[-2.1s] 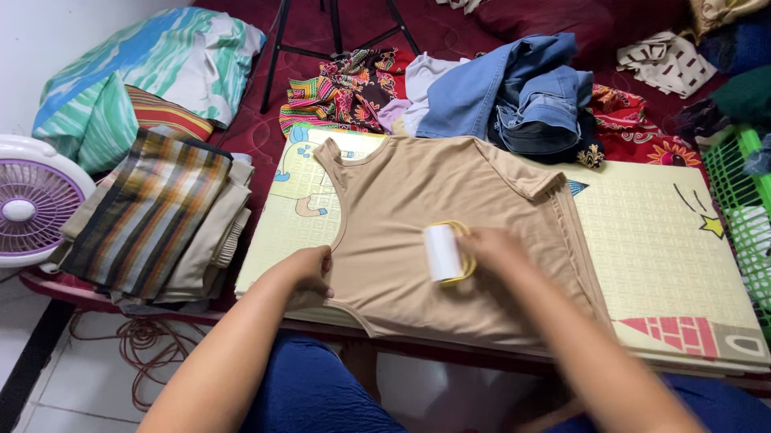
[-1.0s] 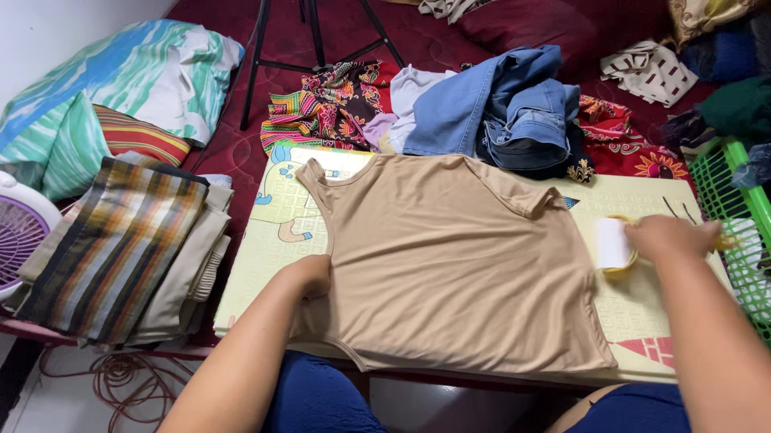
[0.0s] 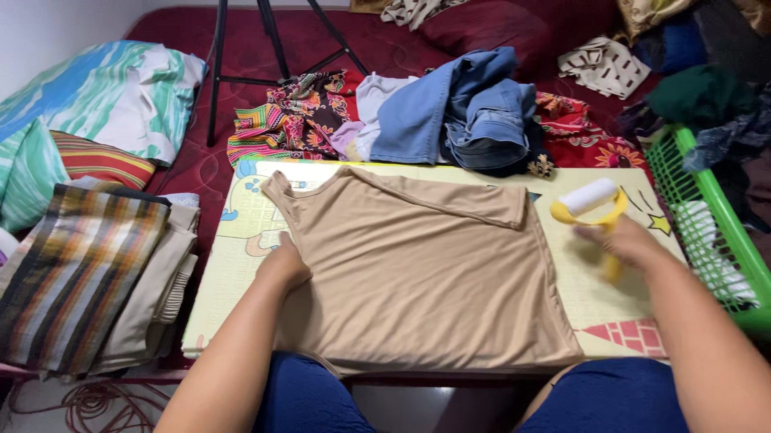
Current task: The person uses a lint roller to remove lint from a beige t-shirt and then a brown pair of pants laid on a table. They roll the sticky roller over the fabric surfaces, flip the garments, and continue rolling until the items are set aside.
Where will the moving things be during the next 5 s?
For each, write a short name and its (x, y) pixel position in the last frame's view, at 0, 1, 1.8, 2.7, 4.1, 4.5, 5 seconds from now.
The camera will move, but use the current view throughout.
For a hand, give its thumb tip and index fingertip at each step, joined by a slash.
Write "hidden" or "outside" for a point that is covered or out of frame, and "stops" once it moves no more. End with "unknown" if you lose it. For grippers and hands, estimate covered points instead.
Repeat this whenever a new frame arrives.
beige sleeveless top: (416, 274) (409, 296) (419, 296) (443, 285) (432, 289) (419, 278) (434, 278)
yellow-handled lint roller: (594, 214) (587, 286) (534, 239) (319, 289) (608, 225) (427, 301) (550, 214)
left hand: (302, 272)/(286, 241) (287, 328)/(276, 319) (287, 247)/(291, 231) (278, 244)/(261, 234) (320, 271)/(300, 225) (372, 304)/(365, 227) (378, 302)/(373, 225)
right hand: (575, 229)/(585, 223) (590, 300)/(584, 297) (537, 263)/(537, 260) (328, 279)/(350, 281) (603, 214)/(634, 215) (430, 283)/(440, 278) (554, 205)/(566, 211)

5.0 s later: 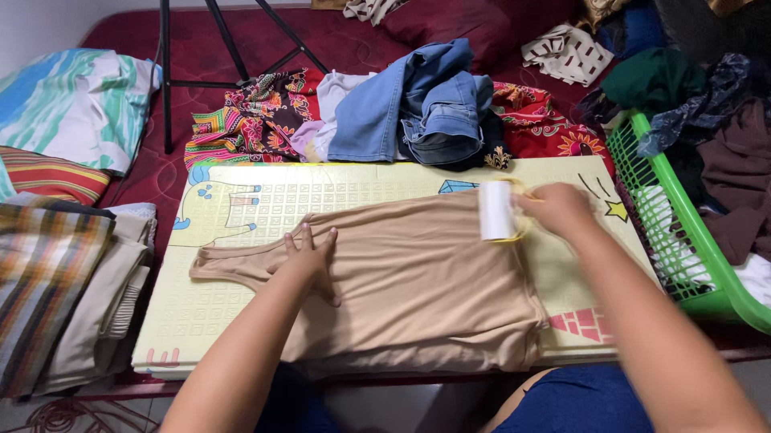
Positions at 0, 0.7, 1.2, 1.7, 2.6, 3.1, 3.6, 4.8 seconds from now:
beige sleeveless top: (398, 279) (399, 285) (387, 283) (385, 278) (347, 300) (350, 297) (372, 260) (392, 284)
yellow-handled lint roller: (506, 210) (575, 235) (593, 243) stops
left hand: (340, 306)/(335, 228) (332, 310)/(330, 233) (321, 292)/(320, 285) (395, 274)/(388, 273) (399, 265)/(414, 273) (384, 242)/(403, 248) (318, 205)/(344, 198) (365, 243)/(378, 231)
right hand: (515, 201)/(529, 207) (576, 220)/(594, 225) (488, 276)/(506, 275) (490, 286)/(503, 282) (403, 286)/(398, 263) (406, 252)/(416, 244) (478, 235)/(490, 197) (425, 263)/(407, 243)

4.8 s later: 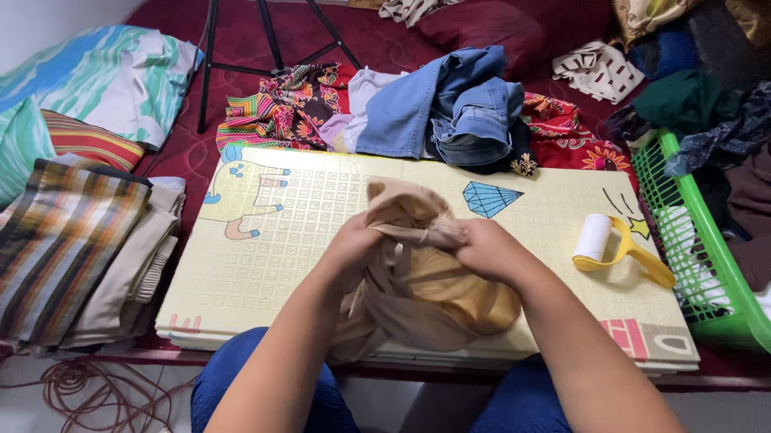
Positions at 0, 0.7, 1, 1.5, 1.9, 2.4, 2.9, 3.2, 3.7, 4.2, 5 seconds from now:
beige sleeveless top: (416, 271) (412, 264) (407, 268) (431, 224) (414, 251) (398, 249) (405, 237) (398, 246) (432, 241) (410, 256) (443, 240)
left hand: (392, 229)/(405, 219) (387, 205)/(424, 209) (403, 222)/(408, 217) (345, 219)/(353, 206) (360, 199)/(363, 206) (419, 247)/(410, 231) (325, 179)/(350, 176) (384, 195)/(409, 193) (375, 255)/(344, 244) (387, 239)/(372, 231) (330, 221)/(322, 212)
right hand: (449, 252)/(432, 233) (442, 242)/(437, 209) (435, 238)/(427, 239) (595, 160)/(572, 179) (461, 234)/(478, 212) (432, 222)/(436, 218) (513, 246)/(498, 227) (420, 256)/(416, 222) (544, 170)/(555, 158) (417, 255)/(423, 233) (579, 207)/(564, 194)

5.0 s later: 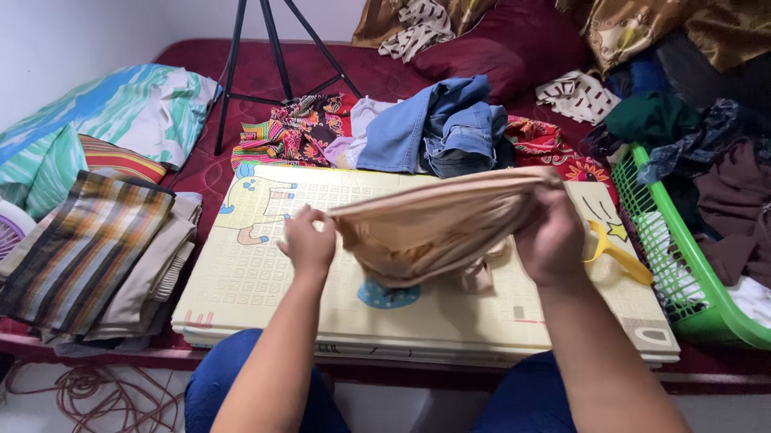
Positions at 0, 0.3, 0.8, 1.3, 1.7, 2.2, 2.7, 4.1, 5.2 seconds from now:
beige sleeveless top: (434, 226) (448, 251) (434, 240) (399, 246) (387, 112) (401, 181) (414, 188) (410, 217) (455, 95)
left hand: (335, 215)/(328, 208) (376, 236)/(357, 220) (265, 220)/(257, 188) (215, 180)/(214, 148) (166, 107)/(168, 88) (420, 262)/(422, 230) (357, 210)/(348, 187) (309, 269)/(316, 257) (188, 79)/(189, 71)
right hand: (544, 188)/(532, 176) (515, 198)/(527, 183) (583, 203)/(579, 190) (591, 192)/(574, 173) (621, 88)/(608, 69) (415, 248)/(402, 223) (517, 205)/(500, 201) (546, 257)/(539, 259) (769, 85)/(753, 65)

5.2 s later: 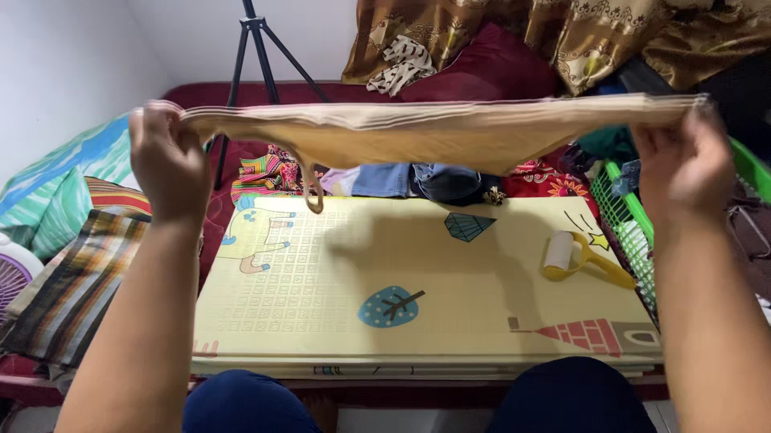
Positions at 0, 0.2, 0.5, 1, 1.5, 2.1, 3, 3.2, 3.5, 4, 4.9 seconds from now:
beige sleeveless top: (422, 135) (416, 204) (409, 247) (410, 255) (407, 265) (421, 255) (388, 257) (387, 262) (409, 243) (394, 252) (412, 276)
yellow-handled lint roller: (576, 256) (576, 256) (576, 256) (573, 260) (513, 251) (400, 299) (368, 306) (459, 285) (553, 254) (527, 249) (472, 236)
left hand: (179, 130)/(179, 123) (217, 224)/(212, 223) (244, 308)/(248, 303) (354, 335)/(350, 317) (352, 336)/(347, 332) (308, 318)/(294, 310) (305, 312)/(290, 309) (298, 311)/(285, 306) (291, 315)/(281, 312) (335, 318)/(323, 309) (325, 317)/(325, 272)
right hand: (698, 117)/(684, 100) (621, 227)/(598, 220) (549, 307)/(539, 303) (577, 268)/(602, 251) (540, 237)/(543, 241) (419, 278)/(429, 291) (386, 283)/(392, 293) (475, 267)/(482, 272) (579, 242)/(594, 254) (547, 282)/(539, 266) (494, 265)/(499, 251)

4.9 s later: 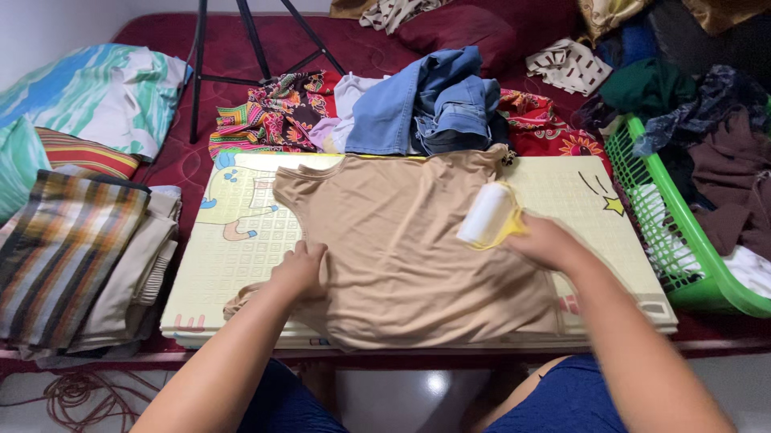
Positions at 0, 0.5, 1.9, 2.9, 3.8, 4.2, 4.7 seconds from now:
yellow-handled lint roller: (495, 216) (447, 266) (362, 217) (368, 201) (435, 276) (549, 242) (548, 262)
left hand: (323, 297)/(321, 248) (317, 315)/(311, 239) (334, 268)/(307, 201) (337, 268)/(310, 199) (314, 261)/(323, 234) (344, 279)/(348, 266) (380, 340)/(379, 304)
right hand: (505, 241)/(509, 225) (451, 255)/(465, 254) (367, 197)/(379, 204) (372, 183)/(382, 188) (439, 257)/(450, 267) (563, 224)/(573, 233) (549, 247)/(559, 251)

